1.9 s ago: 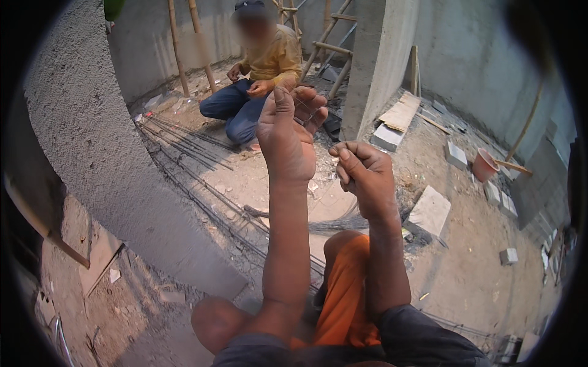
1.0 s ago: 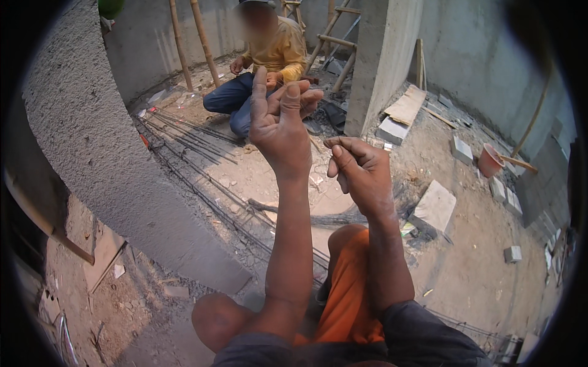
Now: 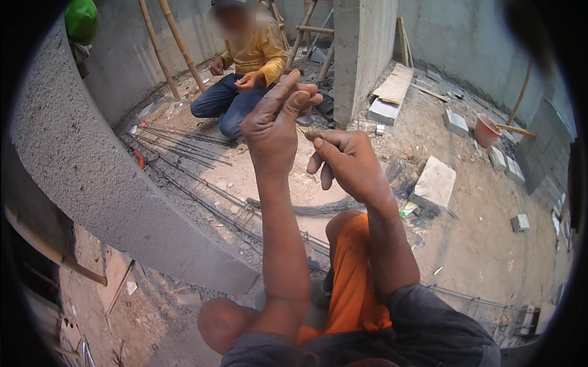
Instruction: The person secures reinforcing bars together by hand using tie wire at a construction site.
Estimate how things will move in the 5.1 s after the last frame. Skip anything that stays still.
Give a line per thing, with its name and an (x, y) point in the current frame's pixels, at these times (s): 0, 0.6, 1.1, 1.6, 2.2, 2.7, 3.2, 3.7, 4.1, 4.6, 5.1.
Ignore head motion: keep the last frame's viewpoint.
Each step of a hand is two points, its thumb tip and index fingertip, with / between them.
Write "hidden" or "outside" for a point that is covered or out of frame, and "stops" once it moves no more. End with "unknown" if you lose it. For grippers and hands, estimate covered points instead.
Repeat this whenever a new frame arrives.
twisted strand of tie wire: (301, 130) (307, 123) (330, 162) (323, 185) (380, 132) (382, 107) (387, 99) (385, 81) (348, 199) (340, 219) (363, 223)
left hand: (305, 92)/(295, 73) (264, 84)/(280, 83) (241, 89)/(257, 105) (249, 94)/(251, 103) (292, 88)/(293, 108) (301, 87)/(308, 103) (263, 88)/(271, 108) (265, 97)/(270, 118) (238, 103)/(245, 123) (250, 103)/(256, 123) (270, 101)/(275, 120)
right hand: (316, 142)/(305, 139) (321, 146)/(318, 142) (364, 199)/(356, 192) (354, 235)/(351, 226) (411, 139)/(410, 142) (424, 106)/(425, 105) (455, 106)/(455, 104) (458, 73)/(460, 73) (443, 238)/(429, 222) (412, 268)/(413, 260) (416, 266)/(418, 263)

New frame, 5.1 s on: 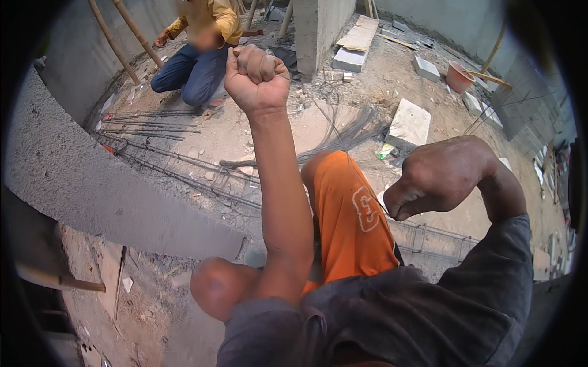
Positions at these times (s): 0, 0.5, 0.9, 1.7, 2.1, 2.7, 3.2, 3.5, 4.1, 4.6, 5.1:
twisted strand of tie wire: (345, 151) (351, 138) (367, 90) (334, 146) (333, 146) (333, 159) (334, 137) (393, 48) (377, 38) (387, 68) (373, 170)
left hand: (233, 46)/(240, 62) (245, 48)/(253, 67) (253, 45)/(259, 65) (222, 79)/(228, 90) (220, 71)/(225, 89) (203, 73)/(208, 91) (198, 82)/(203, 95) (224, 86)/(229, 93) (206, 82)/(212, 95) (206, 86)/(210, 100) (212, 87)/(217, 98)
right hand: (410, 193)/(411, 191) (413, 198)/(411, 193) (428, 118)/(425, 114) (429, 206)/(423, 204) (419, 215)/(418, 211) (421, 235)/(417, 230) (432, 183)/(430, 177) (509, 81)/(504, 61) (480, 44)/(474, 41) (515, 51)/(509, 54) (487, 246)/(485, 238)

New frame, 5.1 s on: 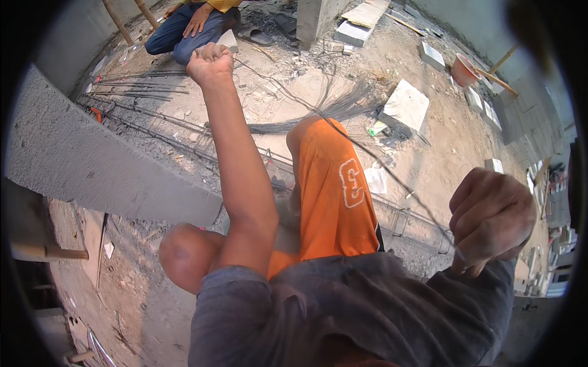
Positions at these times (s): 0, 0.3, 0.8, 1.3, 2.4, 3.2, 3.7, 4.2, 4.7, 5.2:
twisted strand of tie wire: (354, 142) (366, 57) (406, 36) (353, 97) (362, 47) (318, 101) (339, 74) (357, 48) (364, 24) (366, 32)
left hand: (193, 49)/(197, 60) (220, 35)/(220, 49) (223, 39)/(223, 53) (186, 44)/(189, 57) (218, 25)/(228, 24) (202, 11)/(206, 15) (213, 14)/(217, 14) (212, 9)/(215, 14) (208, 14)/(211, 20) (200, 13)/(200, 19)
right hand: (473, 242)/(470, 233) (471, 73)/(472, 70) (502, 63)/(498, 56) (481, 206)/(464, 176) (455, 102)/(440, 85) (388, 171)/(383, 163) (404, 122)/(406, 121) (432, 82)/(432, 81) (466, 64)/(457, 59) (491, 98)/(474, 83)

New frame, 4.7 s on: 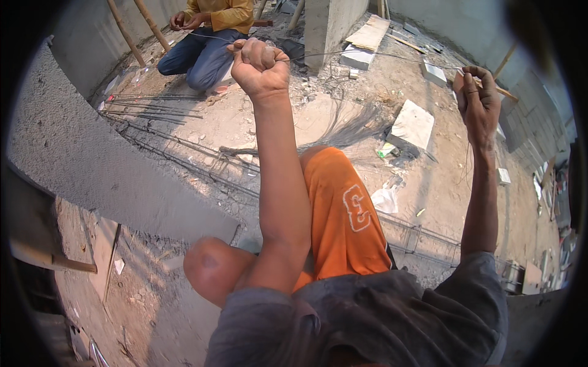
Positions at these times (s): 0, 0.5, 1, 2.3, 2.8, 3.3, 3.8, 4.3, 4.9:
twisted strand of tie wire: (372, 52) (376, 61) (331, 120) (355, 133) (379, 118) (352, 165) (332, 160) (346, 137) (349, 121)
left hand: (229, 41)/(233, 48) (221, 40)/(222, 46) (205, 44)/(207, 50) (266, 37)/(280, 43) (231, 29)/(237, 36) (234, 27)/(231, 37) (252, 29)/(249, 39) (254, 24)/(248, 32) (256, 29)/(254, 36)
right hand: (465, 81)/(457, 78) (488, 111)/(472, 100) (426, 219)/(421, 210) (406, 205)/(402, 198) (448, 197)/(431, 202) (420, 248)/(409, 247) (361, 246)/(362, 240) (375, 216)/(375, 209) (393, 197)/(385, 184)

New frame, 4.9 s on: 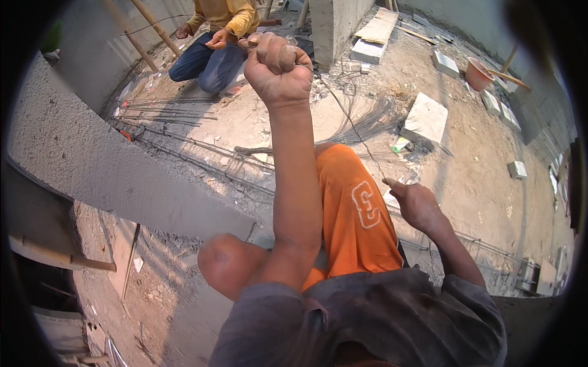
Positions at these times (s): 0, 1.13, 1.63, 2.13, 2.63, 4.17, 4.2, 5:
twisted strand of tie wire: (347, 117) (279, 71) (292, 60) (290, 118) (269, 134) (289, 79) (297, 79) (303, 67)
left hand: (246, 35)/(244, 43) (184, 82)/(186, 84) (185, 88)/(184, 95) (186, 88)/(185, 96) (193, 85)/(192, 93) (207, 61)/(216, 59) (213, 61)/(220, 58) (205, 62)/(206, 62)
right hand: (401, 192)/(393, 179) (376, 65)/(375, 64) (376, 52)/(366, 57) (380, 118)/(368, 115) (352, 182)/(354, 179) (348, 109)/(345, 95) (350, 108)/(348, 96) (373, 88)/(376, 88)

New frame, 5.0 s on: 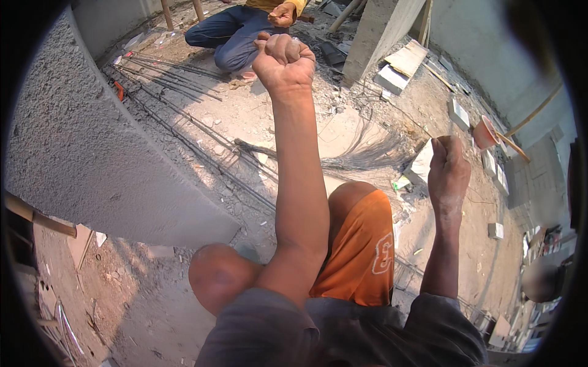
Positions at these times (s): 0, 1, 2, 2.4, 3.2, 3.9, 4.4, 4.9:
twisted strand of tie wire: (377, 94) (388, 97) (433, 97) (374, 147) (400, 124) (358, 158) (386, 156) (408, 174)
left hand: (253, 36)/(258, 36) (236, 27)/(232, 32) (244, 29)/(241, 34) (237, 35)/(232, 41) (245, 38)/(255, 36) (253, 38)/(261, 40) (250, 41)/(256, 43) (266, 33)/(272, 33)
right hand: (434, 146)/(436, 147) (452, 142)/(457, 145) (517, 191)/(502, 186) (437, 257)/(432, 250) (480, 211)/(499, 183) (415, 287)/(413, 283) (443, 297)/(442, 288) (465, 304)/(459, 299)

